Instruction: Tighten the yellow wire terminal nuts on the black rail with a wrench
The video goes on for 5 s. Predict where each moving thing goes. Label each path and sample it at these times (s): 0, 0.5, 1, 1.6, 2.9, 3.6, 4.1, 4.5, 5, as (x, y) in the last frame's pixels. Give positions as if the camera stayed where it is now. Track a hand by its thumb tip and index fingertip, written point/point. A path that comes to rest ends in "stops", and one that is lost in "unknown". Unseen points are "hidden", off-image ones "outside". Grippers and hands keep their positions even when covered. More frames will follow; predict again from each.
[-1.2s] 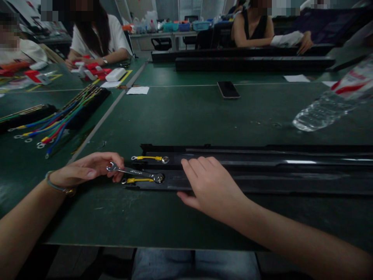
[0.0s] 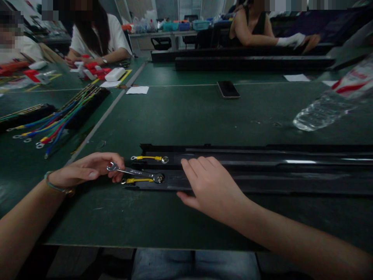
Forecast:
left hand: (96, 175)/(121, 169) (100, 175)/(122, 169) (104, 173)/(122, 170) (107, 171)/(124, 169) (108, 171)/(125, 168) (97, 181)/(109, 184) (101, 175)/(114, 176) (111, 164)/(121, 165) (111, 165)/(121, 165)

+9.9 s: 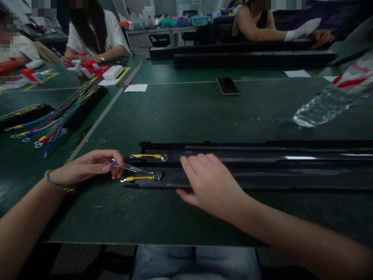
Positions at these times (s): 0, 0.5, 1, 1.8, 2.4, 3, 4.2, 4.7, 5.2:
silver combination wrench: (135, 169) (136, 169) (132, 176) (136, 167) (130, 180) (132, 176) (130, 180) (134, 175) (139, 167)
left hand: (111, 167)/(121, 167) (112, 167)/(121, 168) (101, 181)/(113, 181) (111, 160)/(124, 157) (93, 189)/(107, 180) (99, 179)/(105, 175) (96, 194)/(105, 178) (103, 178)/(108, 170) (113, 165)/(119, 156)
right hand: (178, 188)/(181, 161) (179, 188)/(182, 162) (179, 189)/(182, 162) (179, 188)/(181, 161) (179, 189)/(182, 162) (179, 189)/(182, 162) (181, 188)/(176, 161) (181, 189)/(178, 165) (181, 189)/(187, 176)

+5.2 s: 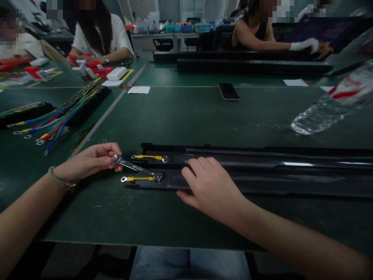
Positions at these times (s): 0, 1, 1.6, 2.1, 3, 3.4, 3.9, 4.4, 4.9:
silver combination wrench: (138, 168) (138, 174) (140, 170) (139, 171) (137, 171) (141, 167) (138, 170) (136, 178) (138, 170)
left hand: (112, 165)/(119, 156) (117, 178)/(114, 165) (121, 179)/(114, 158) (124, 180)/(116, 158) (116, 176)/(114, 160) (124, 180)/(114, 156) (118, 179)/(114, 163) (111, 179)/(111, 176) (111, 176)/(111, 163)

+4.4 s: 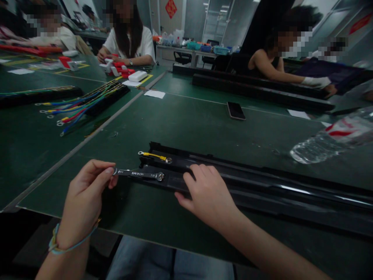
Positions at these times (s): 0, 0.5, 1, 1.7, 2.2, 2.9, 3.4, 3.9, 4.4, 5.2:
silver combination wrench: (137, 173) (140, 166) (144, 165) (136, 173) (139, 167) (141, 166) (136, 173) (138, 168) (142, 165) (139, 168)
left hand: (115, 169)/(116, 166) (116, 166)/(118, 154) (126, 169)/(123, 150) (114, 176)/(112, 171) (111, 172)/(117, 157) (104, 166)/(119, 152) (105, 174)/(108, 170) (104, 170)/(115, 157) (104, 166)/(122, 152) (98, 174)/(117, 157)

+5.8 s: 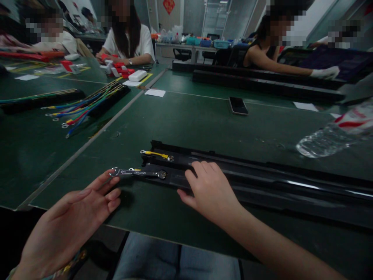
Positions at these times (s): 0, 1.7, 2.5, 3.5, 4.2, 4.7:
silver combination wrench: (138, 173) (138, 172) (145, 161) (138, 173) (144, 165) (145, 163)
left hand: (93, 194)/(109, 170) (94, 189)/(110, 169) (116, 161)/(128, 148) (98, 186)/(109, 169) (120, 160)/(123, 154) (126, 157)/(130, 147)

